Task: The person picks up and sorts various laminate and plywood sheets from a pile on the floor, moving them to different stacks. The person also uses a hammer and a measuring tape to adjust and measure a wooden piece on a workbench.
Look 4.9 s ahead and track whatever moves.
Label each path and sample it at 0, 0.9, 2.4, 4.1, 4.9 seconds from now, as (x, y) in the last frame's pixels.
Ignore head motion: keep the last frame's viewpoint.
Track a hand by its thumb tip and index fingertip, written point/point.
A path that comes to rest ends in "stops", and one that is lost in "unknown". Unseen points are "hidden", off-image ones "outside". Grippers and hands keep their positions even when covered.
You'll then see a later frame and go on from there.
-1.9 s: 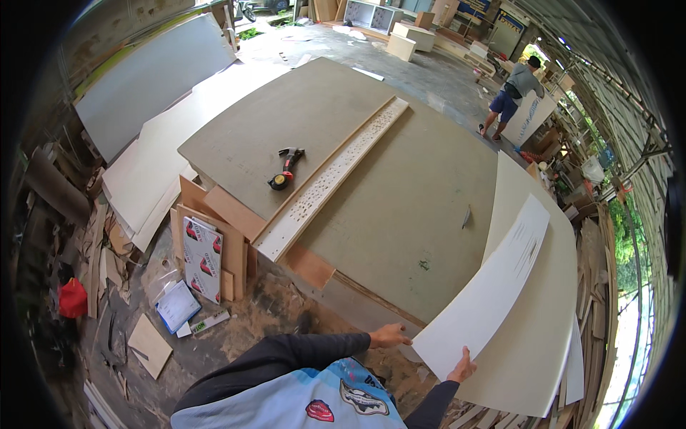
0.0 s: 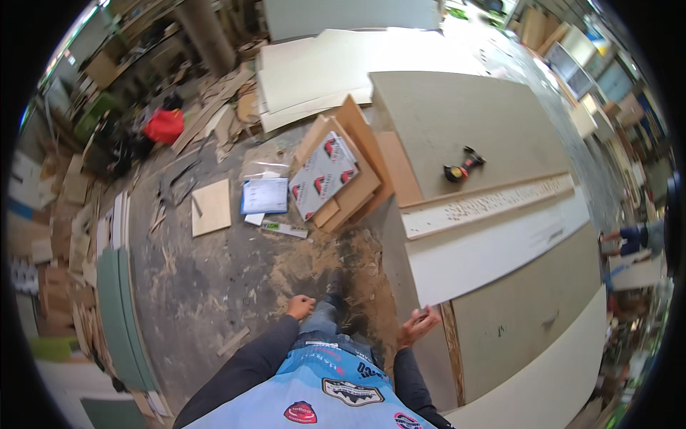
large white laminate sheet with dark brown back: (359, 61) (359, 61) (359, 61) (329, 87) (326, 45)
left hand: (314, 299)/(314, 302) (189, 273)/(191, 275) (160, 145)/(160, 147) (207, 99)/(209, 99) (209, 90)/(211, 93)
right hand: (419, 310)/(427, 305) (253, 231)/(257, 233) (221, 121)/(223, 124) (272, 121)/(272, 127) (271, 83)/(269, 86)

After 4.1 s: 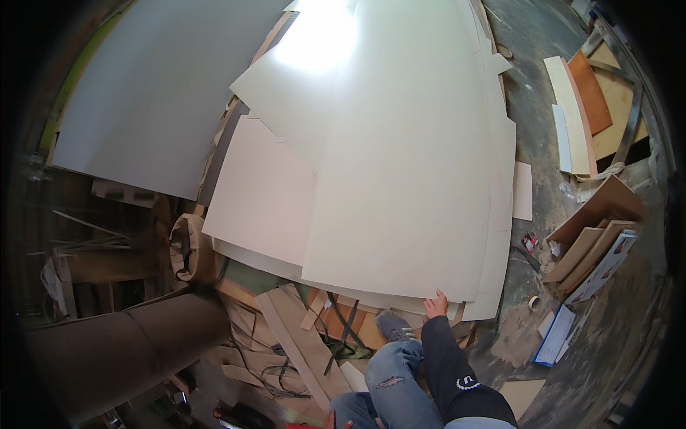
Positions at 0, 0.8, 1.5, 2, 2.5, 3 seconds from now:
large white laminate sheet with dark brown back: (405, 150) (435, 82) hidden hidden hidden hidden
left hand: (350, 422)/(336, 409) (347, 424)/(342, 413) outside unknown
right hand: (436, 290)/(434, 293) (456, 284)/(456, 291) outside unknown

